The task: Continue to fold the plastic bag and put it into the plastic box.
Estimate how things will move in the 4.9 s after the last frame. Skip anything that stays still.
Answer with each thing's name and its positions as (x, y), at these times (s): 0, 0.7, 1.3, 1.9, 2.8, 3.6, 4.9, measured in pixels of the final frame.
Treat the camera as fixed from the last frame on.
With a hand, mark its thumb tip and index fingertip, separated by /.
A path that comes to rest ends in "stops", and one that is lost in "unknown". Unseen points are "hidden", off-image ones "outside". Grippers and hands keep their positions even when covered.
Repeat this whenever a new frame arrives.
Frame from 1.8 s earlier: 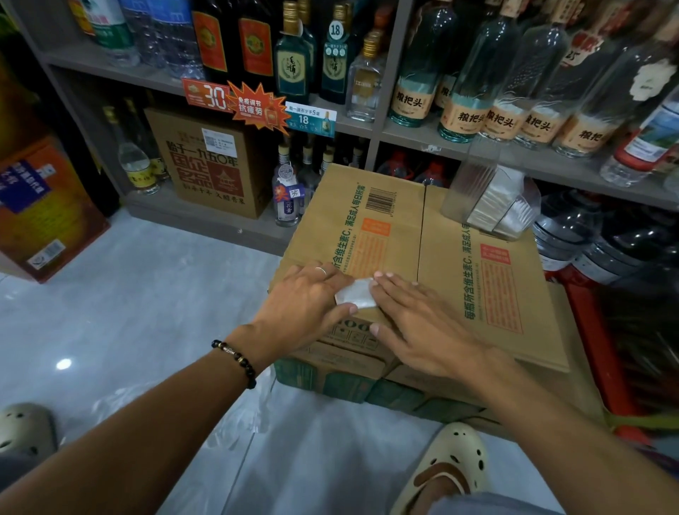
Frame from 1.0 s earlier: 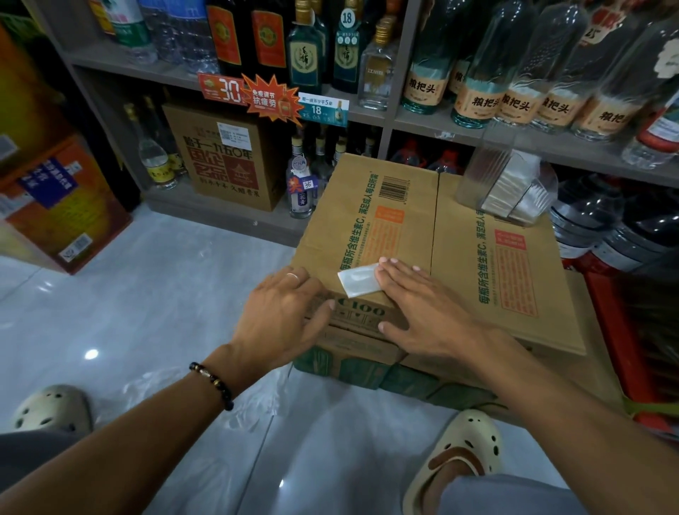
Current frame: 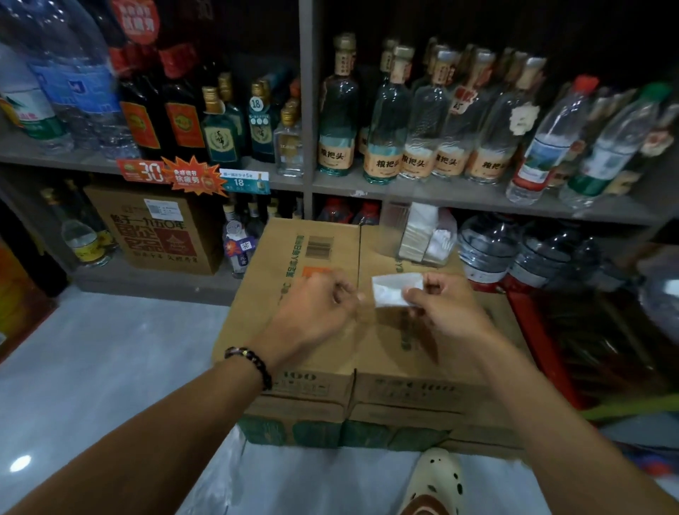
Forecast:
folded white plastic bag: (398, 289) (478, 236) (447, 260) (438, 266) (452, 260) hidden hidden
translucent plastic bag: (221, 473) hidden hidden hidden hidden hidden (165, 481)
clear plastic box: (420, 228) (421, 228) (428, 236) (428, 244) (433, 248) (439, 248) (439, 248)
left hand: (361, 291)/(356, 298) (408, 234)/(397, 226) (410, 244)/(408, 232) (414, 246)/(410, 232) (410, 237)/(408, 207) outside/(185, 506) outside
right hand: (404, 291)/(403, 293) (486, 240)/(481, 242) (450, 261)/(448, 260) (433, 296)/(432, 278) (447, 280)/(448, 258) (211, 437)/(226, 406) (187, 470)/(183, 470)

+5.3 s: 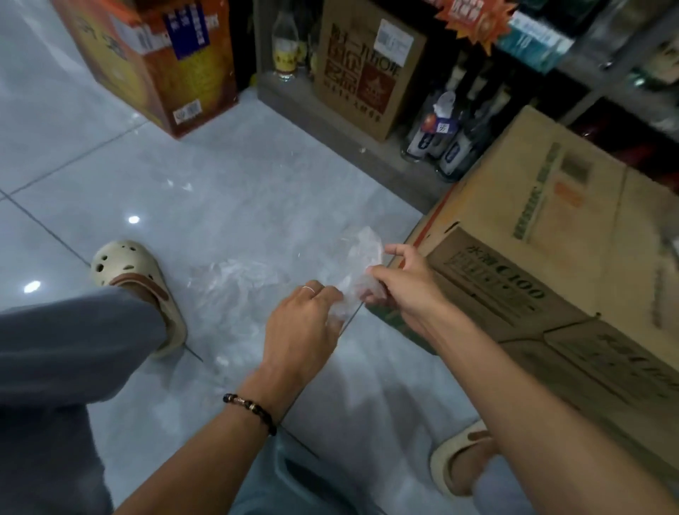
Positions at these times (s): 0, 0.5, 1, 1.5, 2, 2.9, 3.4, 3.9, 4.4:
translucent plastic bag: (358, 271) (434, 271) (551, 309) (563, 262) (588, 241) (586, 217) (593, 223) (595, 240) (610, 231)
left hand: (344, 313)/(339, 295) (423, 260)/(407, 258) (570, 223)/(543, 195) (536, 156)/(548, 167) (565, 133)/(557, 174) (556, 133)/(532, 123) (532, 226)/(542, 201) (531, 290)/(521, 250) (602, 274)/(566, 246)
right hand: (373, 275)/(381, 250) (463, 235)/(457, 239) (605, 229)/(611, 221) (664, 278)/(669, 241) outside (674, 200)/outside (662, 277)/(641, 273) (633, 291)/(674, 229) (601, 301)/(613, 251)

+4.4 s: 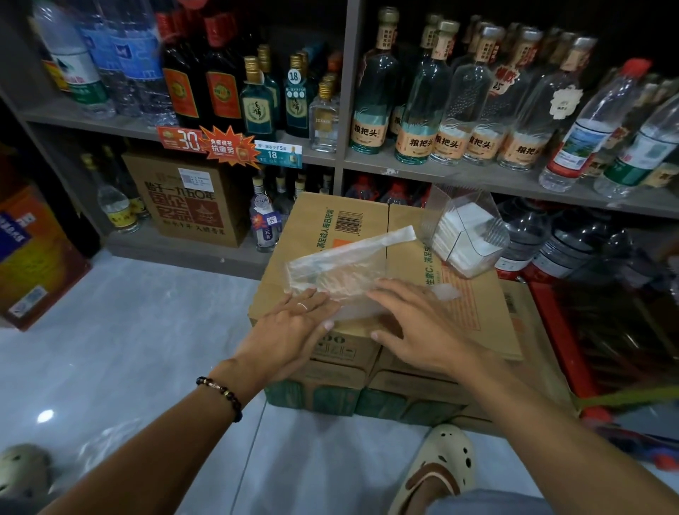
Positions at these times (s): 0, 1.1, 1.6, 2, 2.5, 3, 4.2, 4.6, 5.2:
translucent plastic bag: (345, 276) (327, 291) (359, 275) (358, 284) (360, 285) (354, 288) (352, 285) (367, 287) (355, 285)
left hand: (331, 319)/(336, 295) (291, 323)/(279, 308) (311, 305)/(314, 275) (311, 306)/(315, 275) (312, 303)/(317, 278) (316, 303)/(313, 293) (315, 305)/(309, 273) (305, 302)/(308, 276) (316, 330)/(305, 301)
right hand: (368, 329)/(363, 286) (336, 277)/(344, 279) (324, 291)/(321, 273) (387, 296)/(382, 268) (392, 303)/(384, 293) (387, 295)/(383, 300) (362, 264)/(360, 258) (328, 303)/(333, 270) (382, 301)/(392, 257)

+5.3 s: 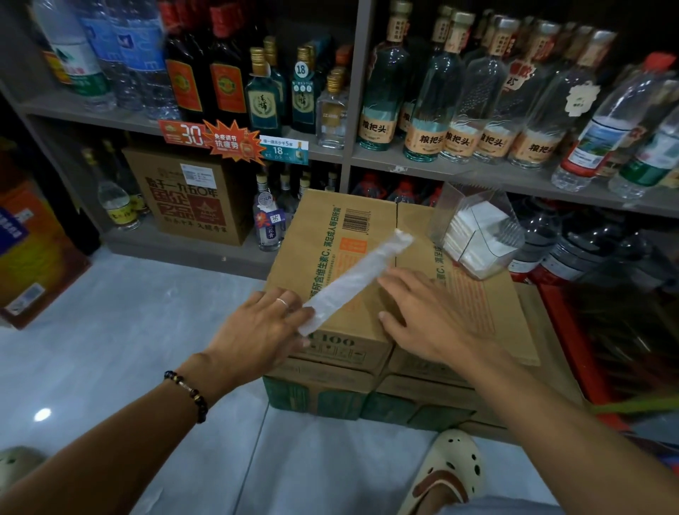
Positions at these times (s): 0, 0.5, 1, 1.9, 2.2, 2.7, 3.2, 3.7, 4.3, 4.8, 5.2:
translucent plastic bag: (352, 282) (323, 277) (361, 268) (344, 307) (342, 303) (318, 300) (343, 308) (327, 313) (312, 304) (303, 303) (306, 302)
left hand: (309, 341)/(308, 312) (315, 320)/(304, 282) (330, 353)/(334, 296) (327, 328)/(322, 278) (327, 323)/(316, 285) (382, 323)/(367, 283) (336, 323)/(321, 283) (314, 358)/(315, 313) (283, 373)/(309, 316) (281, 329)/(277, 301) (305, 341)/(300, 304)
right hand: (378, 307)/(378, 267) (333, 303)/(324, 309) (366, 275)/(358, 273) (342, 295)/(344, 307) (357, 289)/(353, 266) (358, 351)/(362, 291) (364, 344)/(362, 291) (364, 346)/(363, 340) (312, 279)/(304, 285) (317, 291)/(316, 286) (310, 318)/(310, 283)

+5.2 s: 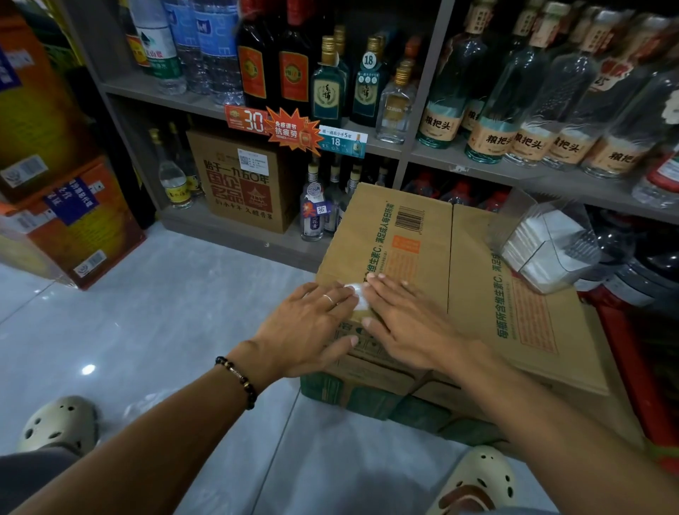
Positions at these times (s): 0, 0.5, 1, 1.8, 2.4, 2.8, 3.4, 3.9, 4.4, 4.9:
translucent plastic bag: (358, 296) (359, 297) (339, 309) (423, 286) (589, 251) (566, 254) (561, 253) (576, 253) hidden hidden
left hand: (355, 335)/(351, 298) (359, 330)/(354, 293) (308, 299)/(296, 312) (397, 273)/(395, 285) (559, 241)/(543, 196) (553, 244)/(540, 196) (552, 240)/(540, 198) (552, 235)/(547, 198) (378, 351)/(364, 329) (161, 500)/(149, 492)
right hand: (362, 313)/(362, 277) (358, 329)/(365, 275) (352, 345)/(353, 284) (438, 287)/(434, 285) (613, 247)/(610, 253) (591, 242)/(583, 249) (554, 286)/(545, 277) (566, 266)/(566, 247) (406, 293)/(411, 267) (187, 416)/(202, 387)

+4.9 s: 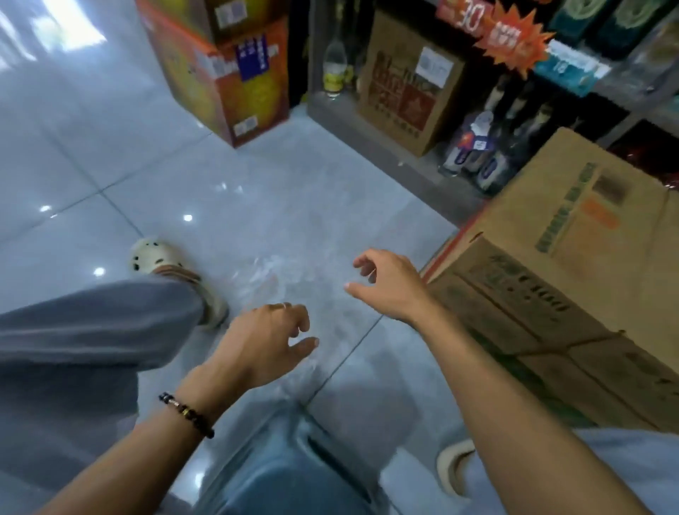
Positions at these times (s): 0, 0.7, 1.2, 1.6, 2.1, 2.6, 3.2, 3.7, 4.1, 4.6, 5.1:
translucent plastic bag: (265, 281) (268, 290) (295, 267) (333, 261) (401, 276) (504, 275) (612, 269) (674, 246) (621, 241) (614, 235) (650, 229)
left hand: (321, 335)/(309, 326) (289, 318)/(280, 315) (298, 303)/(287, 304) (299, 236)/(268, 239) (365, 231)/(368, 226) (443, 227)/(435, 190) (585, 191)/(573, 198) (623, 134)/(597, 166) (569, 162)/(548, 142) (563, 230)/(555, 211) (533, 191)/(535, 178)
right hand: (345, 285)/(355, 268) (290, 279)/(301, 264) (310, 269)/(327, 263) (362, 272)/(362, 258) (421, 252)/(422, 216) (539, 202)/(531, 214) (613, 260)/(607, 254) outside outside (623, 268)/(657, 230) outside

